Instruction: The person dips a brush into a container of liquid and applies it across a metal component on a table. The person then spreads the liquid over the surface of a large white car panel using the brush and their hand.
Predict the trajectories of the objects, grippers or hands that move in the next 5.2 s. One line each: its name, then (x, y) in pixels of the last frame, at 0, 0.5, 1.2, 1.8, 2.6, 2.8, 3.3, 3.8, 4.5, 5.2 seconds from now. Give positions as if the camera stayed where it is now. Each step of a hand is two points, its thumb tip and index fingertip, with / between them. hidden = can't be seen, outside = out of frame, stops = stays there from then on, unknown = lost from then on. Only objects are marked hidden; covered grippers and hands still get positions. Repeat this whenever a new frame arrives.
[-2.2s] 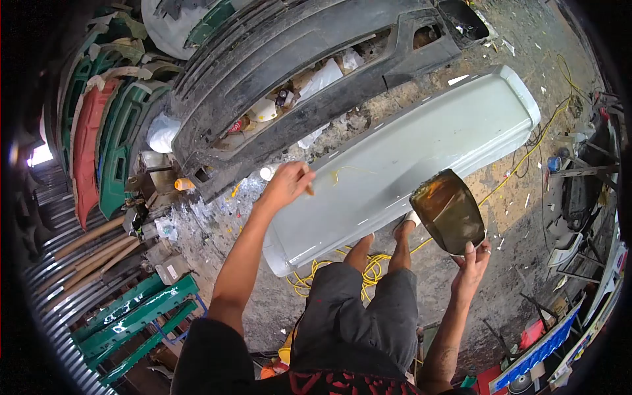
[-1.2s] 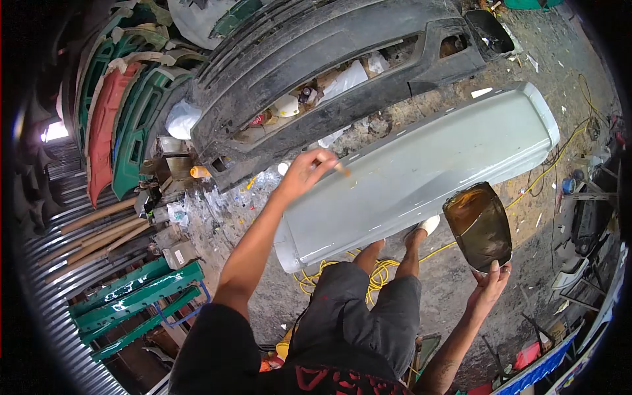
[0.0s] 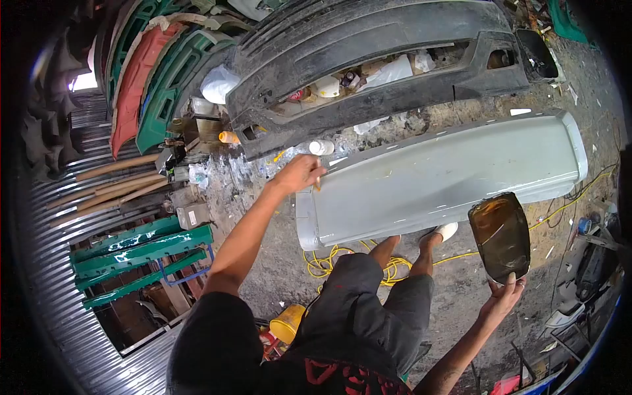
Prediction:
small paintbrush with orange bristles: (317, 180) (420, 136) (415, 137) (394, 153) (400, 165) (333, 183) hidden hidden hidden (419, 195)
cut plastic container of amber liquid: (500, 238) (501, 246) (510, 249) (533, 240) (544, 212) (526, 194) (540, 153) (578, 139) (573, 137) (510, 154)
left hand: (324, 169)/(316, 171) (430, 131)/(421, 131) (427, 131)/(416, 129) (388, 144)/(387, 146) (395, 166)/(397, 166) (329, 186)/(331, 180) (444, 163)/(444, 158) (375, 180)/(376, 175) (372, 190)/(371, 179) (410, 205)/(414, 199)
right hand: (517, 276)/(521, 266) (515, 285)/(520, 275) (519, 287)/(525, 278) (546, 275)/(550, 266) (569, 244)/(572, 233) (556, 223)/(561, 212) (580, 174)/(576, 164) (609, 151)/(603, 143) (602, 145)/(597, 138) (543, 156)/(544, 131)

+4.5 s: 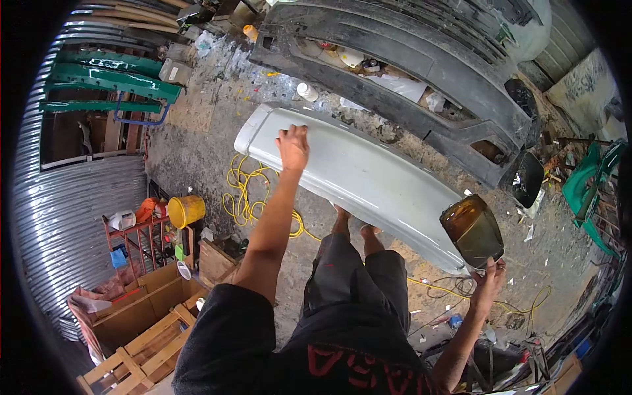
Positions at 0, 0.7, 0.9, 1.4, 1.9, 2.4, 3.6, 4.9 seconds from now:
small paintbrush with orange bristles: hidden (317, 155) (334, 165) (272, 127) (313, 142) (267, 115) (379, 181) (270, 113)
cut plastic container of amber liquid: (473, 232) (407, 191) (368, 175) (341, 157) (377, 179) (426, 214) (471, 233) (444, 222)
left hand: (304, 140)/(310, 133) (307, 155)/(313, 155) (332, 168)/(336, 162) (266, 128)/(270, 126) (312, 150)/(316, 145) (270, 125)/(272, 120) (379, 191)/(385, 188) (271, 128)/(277, 118)
right hand: (492, 259)/(495, 254) (429, 212)/(448, 203) (383, 190)/(407, 182) (352, 170)/(373, 167) (395, 202)/(415, 200) (446, 244)/(456, 237) (490, 266)/(493, 258) (463, 255)/(475, 249)

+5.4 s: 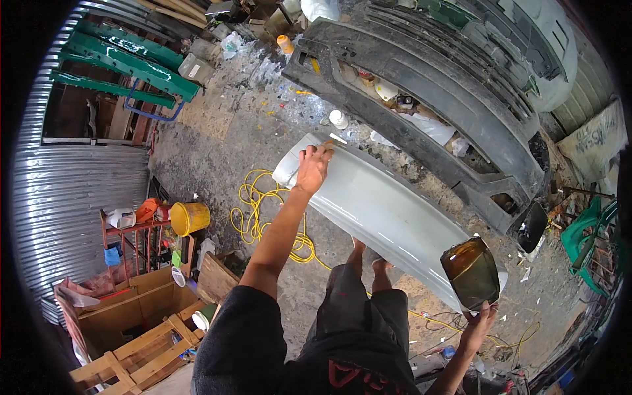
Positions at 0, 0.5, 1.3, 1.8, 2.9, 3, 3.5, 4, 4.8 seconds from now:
small paintbrush with orange bristles: (326, 147) (317, 151) (335, 158) (337, 162) (309, 159) (303, 168) (332, 150) (294, 179) (294, 189)
left hand: (323, 161)/(330, 151) (318, 166)/(321, 156) (334, 162)/(339, 156) (332, 167)/(340, 164) (306, 167)/(311, 161) (300, 178)/(304, 171) (330, 161)/(337, 154) (298, 193)/(299, 182) (299, 204)/(302, 193)

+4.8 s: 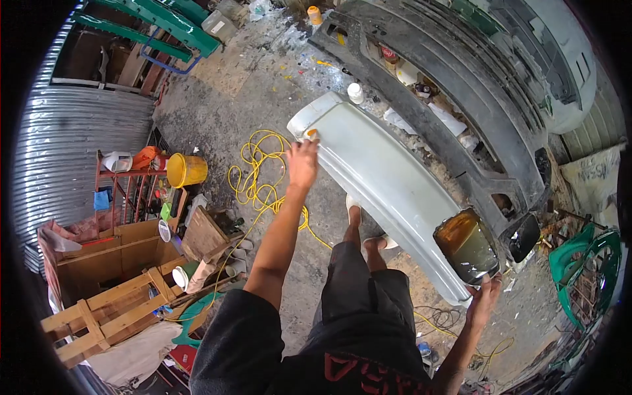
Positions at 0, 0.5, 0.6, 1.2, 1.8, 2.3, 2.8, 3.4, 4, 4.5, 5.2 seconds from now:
small paintbrush with orange bristles: (310, 137) (335, 154) (347, 158) (364, 172) (368, 184) (345, 163) (334, 155) (406, 229) (386, 205) (416, 239) (407, 221)
cut plastic container of amber liquid: (467, 247) (437, 233) (428, 226) (407, 208) (442, 232) (466, 267) (469, 278) (460, 303) (477, 320) (489, 322) (491, 311)
left hand: (313, 153)/(318, 142) (330, 156)/(335, 153) (341, 156)/(342, 154) (355, 172)/(359, 169) (361, 200)/(369, 189) (342, 180)/(348, 169) (326, 158)/(332, 155) (394, 239)/(405, 229) (386, 220)/(393, 210) (410, 241)/(416, 238) (404, 221)/(408, 219)
right hand: (488, 278)/(493, 269) (450, 254)/(463, 250) (438, 246)/(454, 243) (414, 222)/(430, 222) (456, 259)/(463, 258) (477, 295)/(480, 290) (479, 308)/(478, 301) (461, 336)/(459, 328) (477, 350)/(476, 342) (494, 347)/(493, 341) (496, 338)/(495, 330)

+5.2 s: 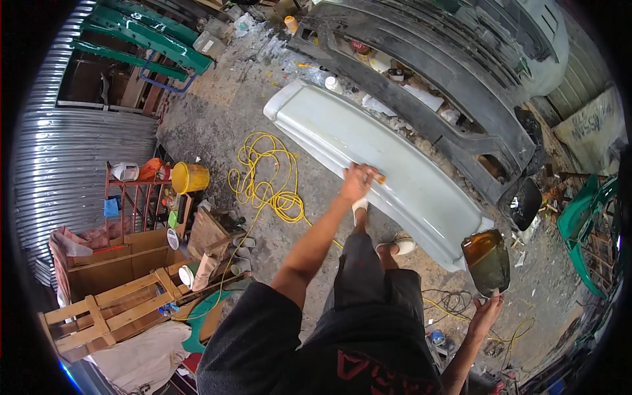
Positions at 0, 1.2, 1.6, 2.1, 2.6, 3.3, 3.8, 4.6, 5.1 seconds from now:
small paintbrush with orange bristles: (375, 176) (289, 97) (278, 110) (307, 88) (292, 106) (358, 126) (357, 138) (342, 125) hidden
cut plastic container of amber liquid: (487, 263) (461, 219) (458, 219) (454, 230) (452, 226) (428, 200) (389, 169) (431, 213) (457, 249)
left hand: (372, 176)/(376, 174) (287, 99)/(292, 96) (268, 118)/(283, 112) (307, 87)/(311, 89) (287, 103)/(294, 104) (347, 124)/(352, 121) (348, 133)/(352, 134) (340, 127)/(343, 127) (353, 147)/(355, 144)
right hand: (498, 292)/(498, 287) (477, 251)/(474, 250) (476, 251)/(468, 255) (465, 263)/(461, 266) (465, 259)/(463, 258) (436, 224)/(454, 223) (392, 185)/(416, 188) (442, 241)/(453, 244) (463, 280)/(464, 278)

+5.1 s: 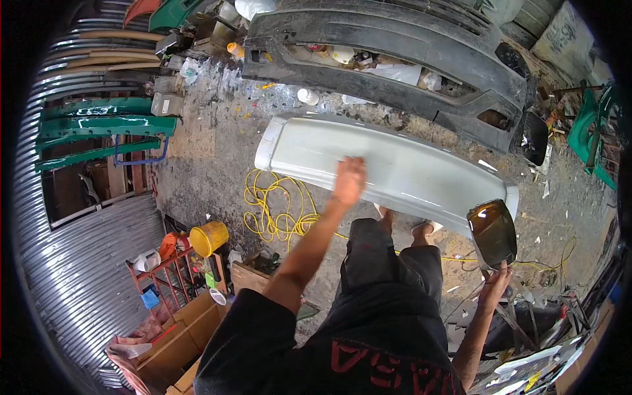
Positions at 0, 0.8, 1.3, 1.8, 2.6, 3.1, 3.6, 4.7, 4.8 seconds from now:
small paintbrush with orange bristles: hidden hidden hidden (351, 166) (343, 168) (437, 201) stops
cut plastic container of amber liquid: (493, 234) (497, 236) (490, 235) (486, 231) (493, 235) (504, 241) (498, 237) (506, 237) (511, 239)
left hand: (362, 173)/(363, 168) (401, 175)/(401, 170) (319, 153)/(317, 149) (349, 168)/(350, 165) (339, 169)/(340, 167) (436, 208)/(438, 201) (430, 205)/(431, 201) (443, 211)/(447, 204) (436, 203)/(441, 199)
right hand: (505, 264)/(505, 258) (508, 267)/(506, 261) (503, 264)/(504, 258) (501, 261)/(501, 253) (509, 262)/(510, 257) (519, 263)/(522, 257) (507, 256)/(515, 247) (521, 259)/(523, 252) (526, 261)/(527, 255)

